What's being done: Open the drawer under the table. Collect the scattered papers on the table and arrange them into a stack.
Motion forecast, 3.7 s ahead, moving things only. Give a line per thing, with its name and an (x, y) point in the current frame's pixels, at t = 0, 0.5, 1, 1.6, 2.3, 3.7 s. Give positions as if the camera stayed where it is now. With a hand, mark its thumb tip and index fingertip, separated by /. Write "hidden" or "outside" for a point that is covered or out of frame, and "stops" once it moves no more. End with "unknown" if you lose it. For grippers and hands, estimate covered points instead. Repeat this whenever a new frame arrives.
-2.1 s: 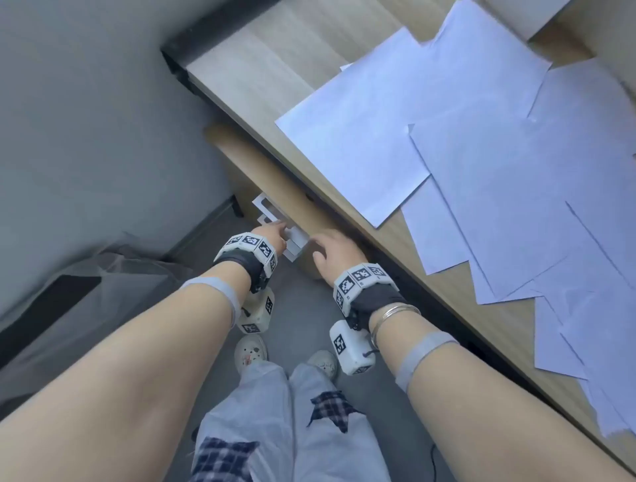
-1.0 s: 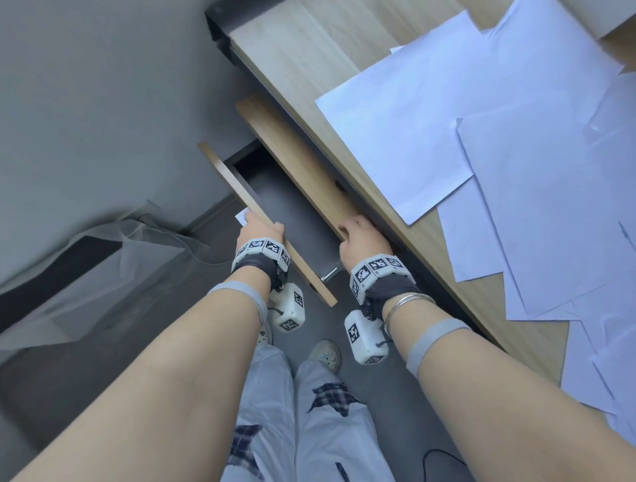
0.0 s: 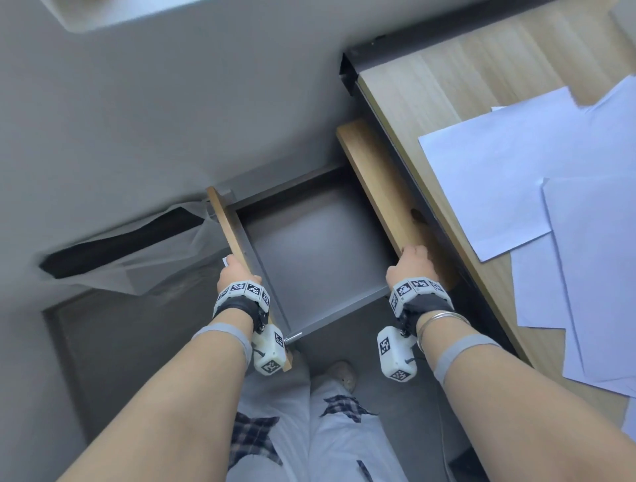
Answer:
grey drawer with wooden front: (308, 253) (303, 259) (330, 242) (330, 242) hidden hidden
stack of white paper: (601, 273) (601, 273) (601, 273) (601, 273) (608, 267) (621, 268)
left hand: (251, 278)/(237, 269) (237, 284)/(224, 273) (331, 218)/(329, 214) (518, 198)/(510, 175) (552, 199)/(543, 172) (610, 194)/(604, 192)
right hand: (399, 269)/(405, 253) (396, 271)/(405, 255) (445, 224)/(424, 223) outside outside outside

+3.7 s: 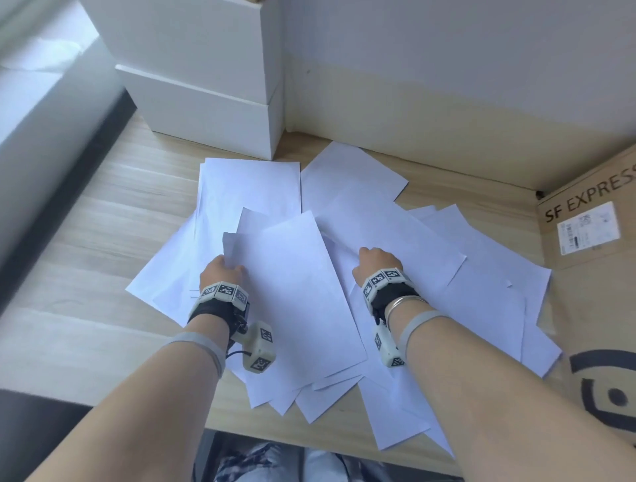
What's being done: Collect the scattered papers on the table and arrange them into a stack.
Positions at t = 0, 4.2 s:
stack of white paper: (293, 298) (341, 280)
white paper sheets: (402, 244) (439, 327)
left hand: (239, 268)/(236, 269) (301, 266)/(305, 258)
right hand: (365, 264)/(366, 259) (494, 336)/(503, 332)

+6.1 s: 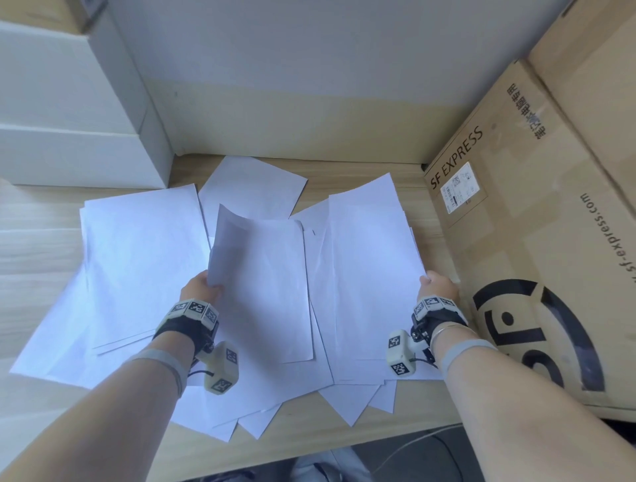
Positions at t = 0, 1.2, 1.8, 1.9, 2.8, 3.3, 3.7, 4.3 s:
stack of white paper: (260, 293) (263, 293) (253, 292) (253, 293) (245, 291) (245, 290) (240, 295) (255, 289)
white paper sheets: (373, 278) (385, 268) (348, 281) (348, 281) (317, 289) (329, 279) (307, 276) hidden
white paper sheets: hidden hidden hidden hidden (380, 230) (380, 230) (380, 230) (357, 266)
left hand: (217, 290)/(218, 285) (218, 291)/(219, 285) (218, 289)/(219, 282) (219, 289)/(220, 282) (227, 271)/(225, 277) (226, 287)/(225, 282) (216, 262)/(211, 279) (216, 287)/(212, 281)
right hand: (431, 279)/(427, 291) (449, 258)/(440, 267) (404, 261)/(404, 270) (401, 262)/(403, 269) (355, 279)/(369, 260) (370, 266)/(374, 261) (356, 262)/(359, 255) (342, 277)/(340, 257)

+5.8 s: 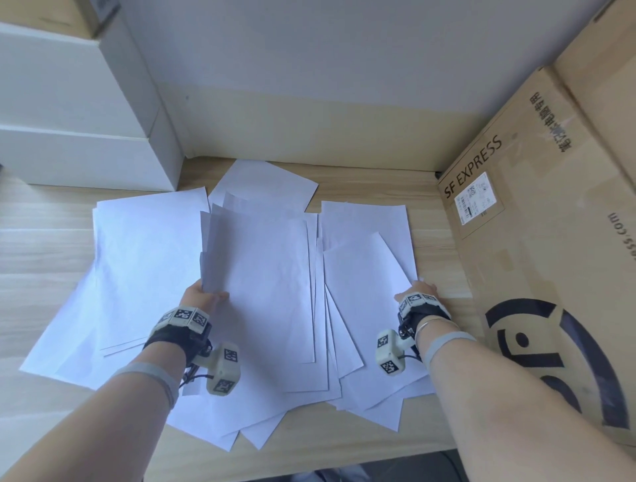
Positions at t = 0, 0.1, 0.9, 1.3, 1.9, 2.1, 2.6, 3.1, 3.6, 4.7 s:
stack of white paper: (262, 298) (263, 298) (267, 295) (261, 291) (280, 301) (278, 305) (287, 223) (271, 207) (268, 201) (255, 205)
white paper sheets: (370, 293) (371, 294) (406, 252) (376, 229) (294, 296) hidden hidden hidden hidden hidden
left hand: (224, 297)/(223, 289) (224, 298)/(223, 290) (226, 300)/(223, 291) (223, 301)/(224, 293) (237, 290)/(228, 290) (243, 293)/(230, 293) (244, 238)/(241, 236) (230, 199)/(213, 175) (235, 225)/(221, 216) (225, 217)/(213, 205)
right hand: (406, 293)/(412, 289) (403, 293)/(411, 284) (446, 262)/(446, 265) (413, 238)/(409, 240) (344, 283)/(345, 272) (329, 291)/(331, 280) (346, 231)/(345, 218) (318, 193)/(330, 170) (300, 204)/(311, 196) (328, 115)/(334, 146)

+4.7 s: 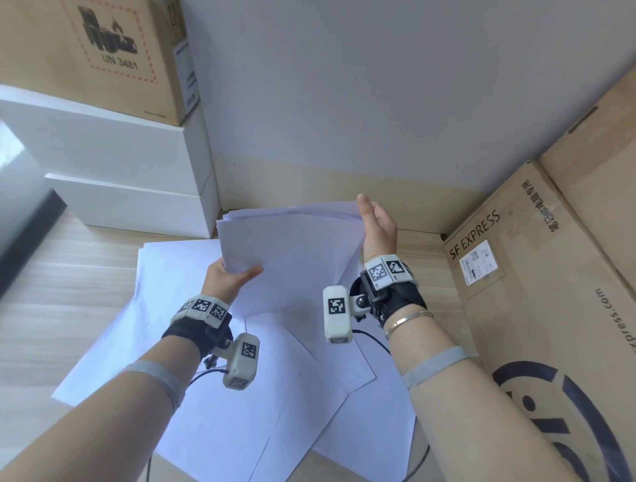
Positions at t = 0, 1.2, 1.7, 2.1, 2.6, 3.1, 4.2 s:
stack of white paper: (291, 260) (288, 258) (284, 247) (246, 260) (161, 309) (130, 350) (159, 363)
white paper sheets: (174, 278) (174, 278) (174, 278) (174, 278) (174, 278) (154, 311) (180, 385)
left hand: (262, 268)/(251, 256) (261, 280)/(253, 263) (253, 264)/(249, 267) (214, 279)/(213, 274) (120, 328)/(115, 328) (84, 372)/(80, 370) (111, 389)/(107, 384)
right hand: (359, 195)/(363, 220) (314, 267)/(323, 255) (315, 261)/(319, 260) (281, 260)/(285, 256) (246, 299)/(239, 297) (212, 333)/(228, 290) (244, 368)/(253, 350)

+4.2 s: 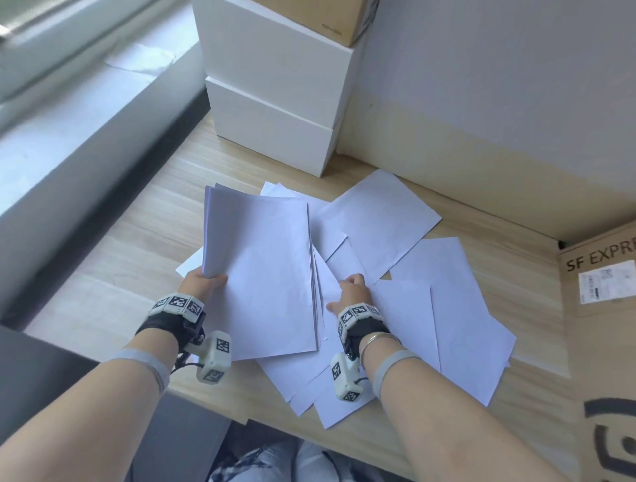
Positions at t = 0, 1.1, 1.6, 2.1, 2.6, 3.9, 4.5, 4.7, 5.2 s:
stack of white paper: (260, 273) (271, 276) (283, 278) (253, 258) (256, 260) (280, 273) (299, 275) (302, 275) (316, 274)
white paper sheets: (326, 288) (367, 264) (297, 264) hidden hidden hidden hidden hidden hidden
white paper sheets: hidden hidden hidden (340, 344) (340, 344) (346, 341) (372, 349) (374, 342) (410, 328)
left hand: (223, 280)/(218, 276) (250, 278)/(246, 276) (264, 276)/(248, 279) (219, 258)/(204, 261) (220, 261)/(210, 263) (250, 274)/(232, 276) (268, 276)/(257, 274) (271, 276)/(264, 274) (286, 274)/(280, 271)
right hand: (332, 303)/(340, 291) (397, 283)/(398, 277) (318, 294)/(329, 284) (337, 251)/(345, 240) (338, 244)/(338, 240) (354, 299)/(368, 275) (388, 304)/(387, 292) (391, 296)/(390, 287) (440, 291)/(437, 288)

